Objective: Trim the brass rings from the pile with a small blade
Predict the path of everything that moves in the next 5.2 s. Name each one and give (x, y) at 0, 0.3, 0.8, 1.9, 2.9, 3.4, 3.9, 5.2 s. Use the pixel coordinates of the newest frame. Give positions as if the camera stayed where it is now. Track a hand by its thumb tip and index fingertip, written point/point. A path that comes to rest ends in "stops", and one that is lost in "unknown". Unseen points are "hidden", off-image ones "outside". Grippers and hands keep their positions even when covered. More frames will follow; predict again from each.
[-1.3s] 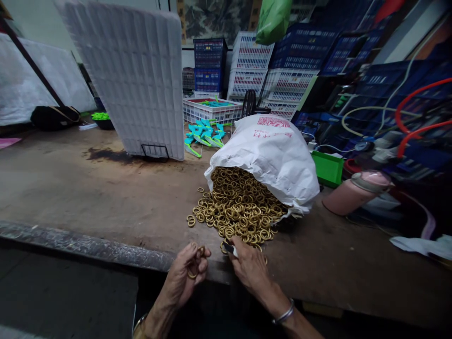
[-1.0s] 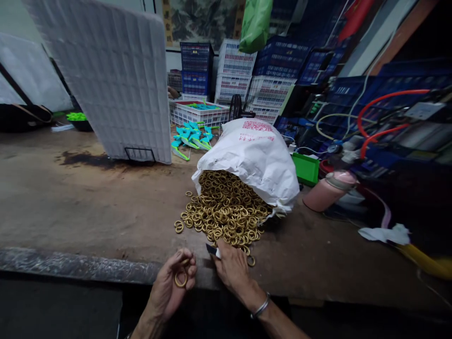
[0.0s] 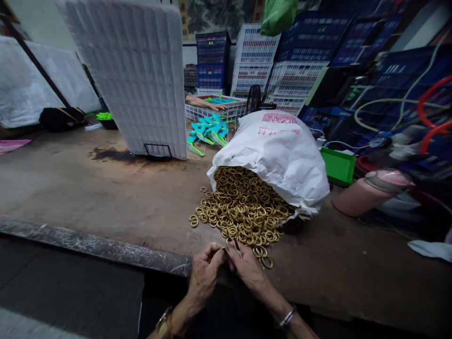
small blade with white-wrapped handle: (237, 247) (240, 245) (240, 245) (232, 236) (239, 243) (245, 241) hidden (236, 258)
brass ring: hidden hidden hidden hidden (227, 246) (233, 245) (242, 249) (230, 255)
left hand: (226, 248)/(227, 257) (227, 249)/(225, 261) (221, 249)/(221, 260) (218, 249)/(225, 264) (226, 245)/(226, 245) (233, 245)/(229, 251) (243, 249)/(238, 255) (234, 257)/(232, 271)
right hand: (227, 244)/(229, 257) (227, 244)/(229, 255) (230, 244)/(228, 252) (239, 242)/(233, 233) (226, 243)/(230, 250) (235, 239)/(233, 245) unknown

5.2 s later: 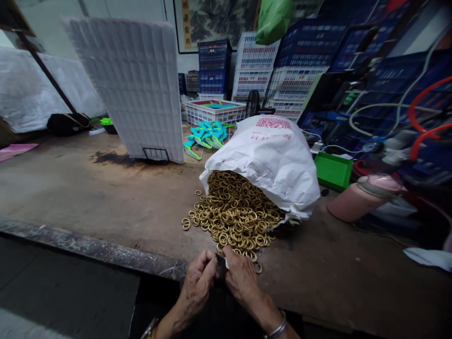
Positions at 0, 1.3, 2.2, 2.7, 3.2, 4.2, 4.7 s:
small blade with white-wrapped handle: (225, 262) (252, 244) (237, 251) (238, 249) (227, 264) (265, 267) (263, 259)
brass ring: hidden (238, 244) (221, 254) (223, 254) (220, 255) hidden hidden
brass ring: hidden hidden hidden hidden hidden (256, 266) (244, 263)
left hand: (219, 260)/(217, 273) (228, 246)/(228, 245) (221, 258)/(226, 258) (221, 254)/(219, 267) (217, 257)/(217, 267) (212, 258)/(216, 263) (223, 261)/(221, 264)
right hand: (232, 265)/(222, 258) (241, 239)/(238, 240) (225, 247)/(227, 255) (228, 245)/(226, 256) (234, 269)/(222, 266) (262, 267)/(261, 265) (249, 258)/(251, 261)

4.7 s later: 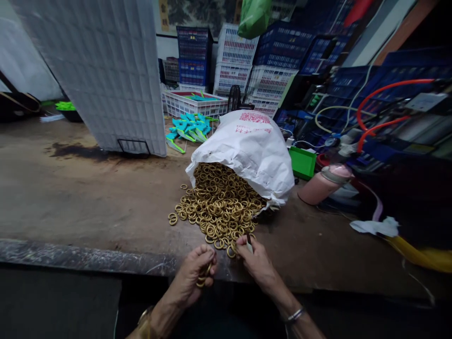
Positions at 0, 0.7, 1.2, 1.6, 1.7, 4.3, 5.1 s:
small blade with white-wrapped handle: (249, 244) (229, 244) (224, 249) (226, 250) (224, 256) (224, 228) (223, 229)
handful of brass rings: (203, 275) hidden hidden (195, 281) hidden hidden hidden
brass ring: (232, 250) (215, 255) (212, 254) (210, 253) (208, 253) hidden hidden
left hand: (214, 251)/(212, 254) (215, 255)/(216, 262) (210, 253)/(208, 264) (205, 253)/(205, 262) (205, 252)/(203, 261) (208, 228)/(208, 229) (205, 237)/(207, 236)
right hand: (237, 245)/(238, 248) (215, 248)/(216, 256) (212, 247)/(215, 258) (214, 249)/(212, 259) (214, 253)/(211, 260) (216, 225)/(215, 231) (217, 224)/(215, 231)

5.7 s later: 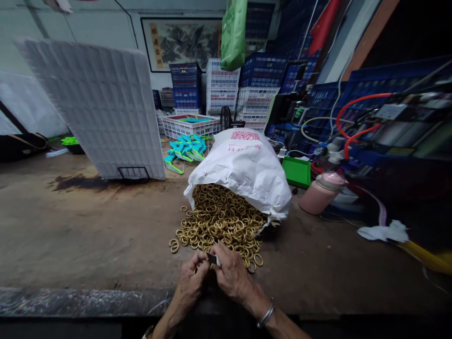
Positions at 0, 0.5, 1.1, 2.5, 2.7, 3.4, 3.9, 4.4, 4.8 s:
small blade with white-wrapped handle: (215, 259) (221, 257) (225, 259) (217, 267) (212, 281) (214, 276) (218, 270) (221, 272) (216, 278)
handful of brass rings: hidden hidden hidden (188, 292) (163, 317) outside hidden hidden hidden
brass ring: hidden hidden hidden (208, 275) (201, 285) (205, 286) (207, 291) (206, 288) (205, 288)
left hand: (210, 261)/(212, 264) (210, 264)/(212, 268) (207, 260)/(205, 266) (191, 261)/(194, 273) (172, 284)/(175, 296) (191, 316)/(196, 324) (195, 328)/(197, 307) (205, 294)/(209, 299) (206, 288)/(207, 307)
right hand: (219, 264)/(210, 260) (210, 254)/(214, 264) (217, 257)/(215, 263) (209, 265)/(207, 270) (206, 285)/(206, 280) (209, 282)/(209, 283) (205, 284)/(209, 286) (209, 275)/(210, 288) (205, 280)/(209, 295)

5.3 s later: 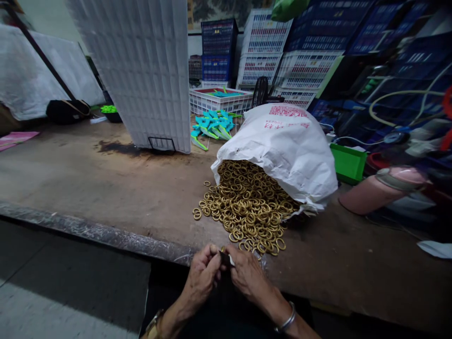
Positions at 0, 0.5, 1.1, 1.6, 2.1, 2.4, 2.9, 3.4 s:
small blade with white-wrapped handle: (228, 260) (218, 256) (197, 218) (212, 223) (227, 233) (238, 244) stops
brass ring: (197, 214) (197, 214) (192, 214) (203, 222) (215, 231) (222, 243) (223, 246) (220, 246)
left hand: (223, 253)/(221, 263) (212, 252)/(210, 263) (193, 249)/(191, 261) (203, 266)/(204, 261) (206, 264)/(208, 262) (209, 260)/(210, 264) stops
right hand: (236, 266)/(224, 260) (227, 261)/(217, 257) (199, 220)/(198, 212) (209, 224)/(211, 220) (219, 231)/(223, 230) (226, 243)/(230, 241) (229, 244)/(230, 242) (229, 247)/(224, 243)

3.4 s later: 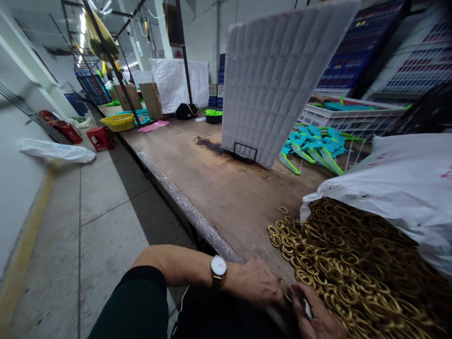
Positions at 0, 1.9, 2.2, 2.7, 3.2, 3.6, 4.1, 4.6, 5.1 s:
small blade with white-wrapped handle: (306, 305) hidden (336, 313) (330, 313) (304, 307) (294, 298) (286, 283) (301, 292) (320, 303)
brass ring: hidden (314, 301) (313, 302) (310, 302) (307, 296) (294, 288) (286, 293) hidden hidden
left hand: (270, 295)/(270, 296) (318, 314)/(306, 314) (318, 313)/(305, 320) (321, 312)/(306, 321) (319, 306)/(306, 310) (308, 299)/(295, 306) (291, 296)/(282, 304) (294, 278)/(294, 293) (297, 286)/(289, 290)

